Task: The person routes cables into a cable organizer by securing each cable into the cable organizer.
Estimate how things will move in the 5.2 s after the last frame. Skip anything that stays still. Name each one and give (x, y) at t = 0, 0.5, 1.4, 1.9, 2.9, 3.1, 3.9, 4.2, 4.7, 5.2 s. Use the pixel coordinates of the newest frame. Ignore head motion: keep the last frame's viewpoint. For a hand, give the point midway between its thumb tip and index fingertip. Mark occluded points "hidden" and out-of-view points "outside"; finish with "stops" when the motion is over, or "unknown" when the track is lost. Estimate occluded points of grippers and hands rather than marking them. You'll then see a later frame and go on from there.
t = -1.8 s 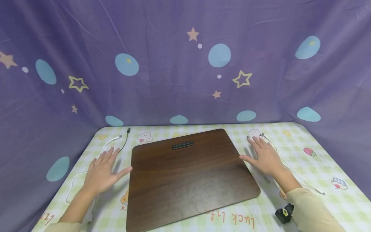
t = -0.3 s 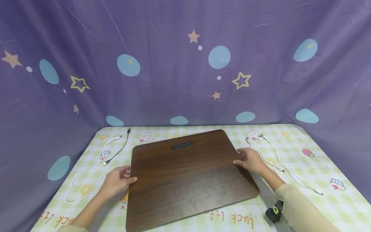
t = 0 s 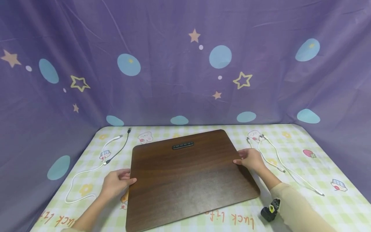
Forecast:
brown wooden board with cable organizer: (188, 175) (189, 175) (190, 174) (192, 173) (194, 171) stops
left hand: (129, 175) (128, 175) (133, 168) (135, 166) (139, 161) (139, 161) (139, 161) (139, 161) (146, 152) (158, 150)
right hand: (232, 158) (232, 159) (238, 163) (240, 166) (243, 167) (243, 167) (244, 167) (243, 167) (243, 160) (245, 156)

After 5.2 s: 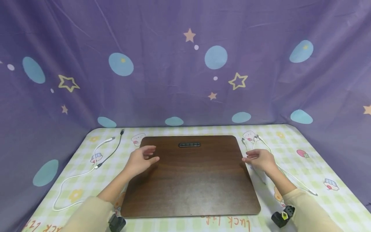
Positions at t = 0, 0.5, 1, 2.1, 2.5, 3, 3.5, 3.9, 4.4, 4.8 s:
left hand: (152, 152) (160, 154) (169, 156) (179, 169) (179, 172) (175, 176) (174, 177) unknown
right hand: (241, 157) (242, 152) (242, 150) (242, 149) (242, 147) stops

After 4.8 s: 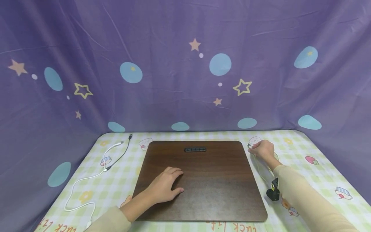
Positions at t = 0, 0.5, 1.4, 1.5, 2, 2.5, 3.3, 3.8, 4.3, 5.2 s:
short white USB cable: (258, 164) (259, 165) (261, 165) (260, 164) (259, 163) (258, 162) (256, 160) (255, 159) (249, 151) (238, 150)
left hand: (179, 180) (179, 180) (182, 178) (183, 177) (190, 171) (193, 167) (198, 162) (202, 159) (212, 157) (234, 166)
right hand: (247, 151) (248, 150) (247, 149) (246, 148) (243, 146) (243, 145) (241, 142) (240, 140) (236, 135) (229, 134)

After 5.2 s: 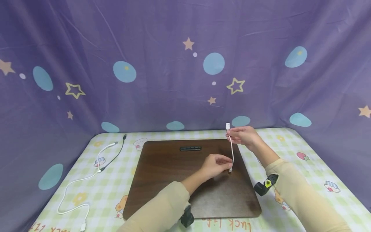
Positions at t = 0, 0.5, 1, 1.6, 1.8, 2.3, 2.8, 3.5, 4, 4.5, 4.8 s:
short white USB cable: (232, 148) (233, 151) (233, 157) (227, 162) (224, 164) (219, 165) (215, 165) (210, 164) (207, 163) stops
left hand: (228, 163) (231, 168) (230, 172) (223, 178) (220, 179) (214, 181) (210, 182) (206, 181) (203, 179) stops
right hand: (223, 132) (223, 133) (225, 137) (225, 142) (223, 143) (219, 144) (215, 145) (209, 144) (205, 143) (201, 144) (200, 144)

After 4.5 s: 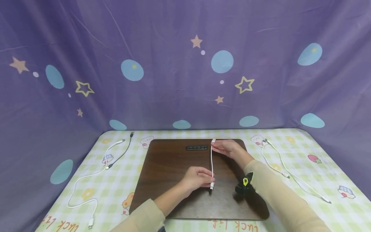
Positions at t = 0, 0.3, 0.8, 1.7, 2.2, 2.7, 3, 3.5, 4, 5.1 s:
short white USB cable: (212, 164) (212, 164) (214, 165) (214, 163) (212, 160) (210, 159) (209, 159) (206, 159) (207, 159) (213, 174)
left hand: (210, 178) (210, 178) (210, 179) (208, 177) (205, 175) (204, 173) (204, 174) (202, 175) stops
right hand: (208, 144) (206, 144) (207, 143) (205, 141) (203, 140) stops

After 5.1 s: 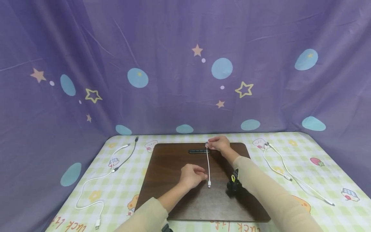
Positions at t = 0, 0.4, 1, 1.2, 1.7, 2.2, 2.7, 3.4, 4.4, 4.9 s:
short white USB cable: (209, 165) (204, 159) stops
medium white USB cable: (269, 164) (269, 164) (269, 164) (269, 164) (269, 164) (269, 164) (269, 164) (262, 159) (265, 160) (261, 159)
left hand: (202, 175) (202, 171) (203, 166) (204, 165) (207, 163) (212, 163) (217, 163) (223, 165) (230, 166) (232, 165)
right hand: (204, 143) (210, 141) (227, 141) (233, 141) (247, 141) (257, 142) (262, 144) (260, 149) (261, 151) (257, 151)

